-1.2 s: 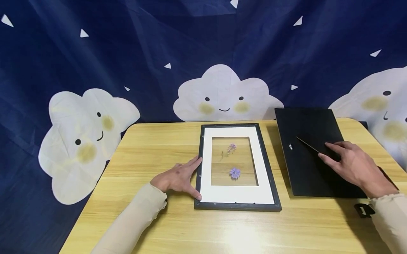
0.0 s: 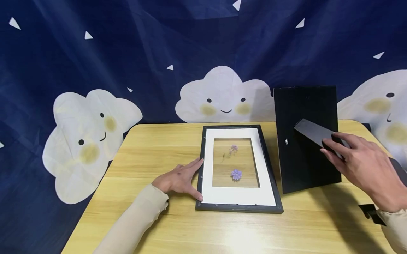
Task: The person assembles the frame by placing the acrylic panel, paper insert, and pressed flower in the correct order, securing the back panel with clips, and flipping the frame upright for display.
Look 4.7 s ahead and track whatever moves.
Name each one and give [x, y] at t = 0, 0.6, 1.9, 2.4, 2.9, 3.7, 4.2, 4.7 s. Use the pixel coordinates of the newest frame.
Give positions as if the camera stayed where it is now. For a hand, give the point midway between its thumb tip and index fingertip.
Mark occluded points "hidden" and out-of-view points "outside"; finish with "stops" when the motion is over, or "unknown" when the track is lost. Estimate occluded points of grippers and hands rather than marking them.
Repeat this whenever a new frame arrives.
black backing board with hinged stand: [308, 138] [304, 137] [275, 154] [263, 177] [268, 183] [269, 182] [268, 182] hidden
right hand: [325, 147] [320, 143] [308, 149] [269, 161] [266, 170] [320, 161] [319, 174] unknown

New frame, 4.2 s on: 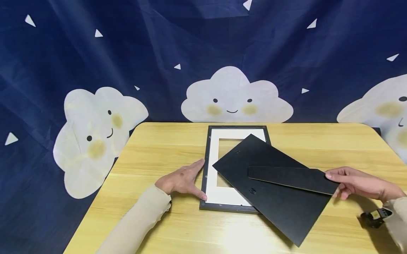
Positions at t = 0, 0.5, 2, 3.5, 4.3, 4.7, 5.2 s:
black backing board with hinged stand: [273, 184] hidden [246, 164] [243, 165] stops

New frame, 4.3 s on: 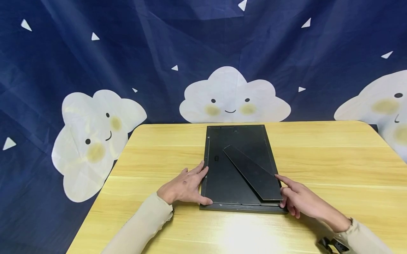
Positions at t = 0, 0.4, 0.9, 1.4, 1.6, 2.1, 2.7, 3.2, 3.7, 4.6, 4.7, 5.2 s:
right hand: [278, 182] [276, 184] [276, 182] [274, 184] [274, 185] [272, 181] [268, 184] [273, 179] [270, 196] [278, 196] stops

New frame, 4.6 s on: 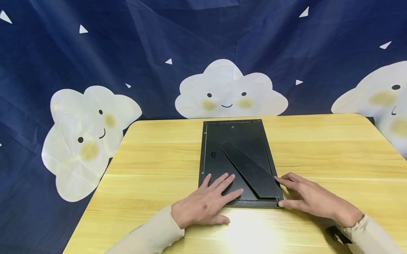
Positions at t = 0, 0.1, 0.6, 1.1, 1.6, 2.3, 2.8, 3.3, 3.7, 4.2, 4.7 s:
left hand: [237, 209] [243, 208] [260, 195] [262, 197] [261, 199] [251, 200] [246, 199] [246, 200] [249, 197] [254, 182] [250, 189]
right hand: [276, 191] [276, 191] [277, 191] [278, 191] [277, 191] [275, 189] [271, 188] [269, 191] [269, 190] [270, 190] [268, 194]

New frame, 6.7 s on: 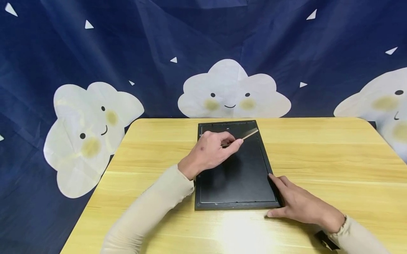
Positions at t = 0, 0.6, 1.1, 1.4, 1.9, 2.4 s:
left hand: [239, 145] [248, 165] [252, 183] [242, 188] [217, 188] [216, 188]
right hand: [267, 193] [268, 173] [269, 172] [270, 167] [258, 138] [248, 124]

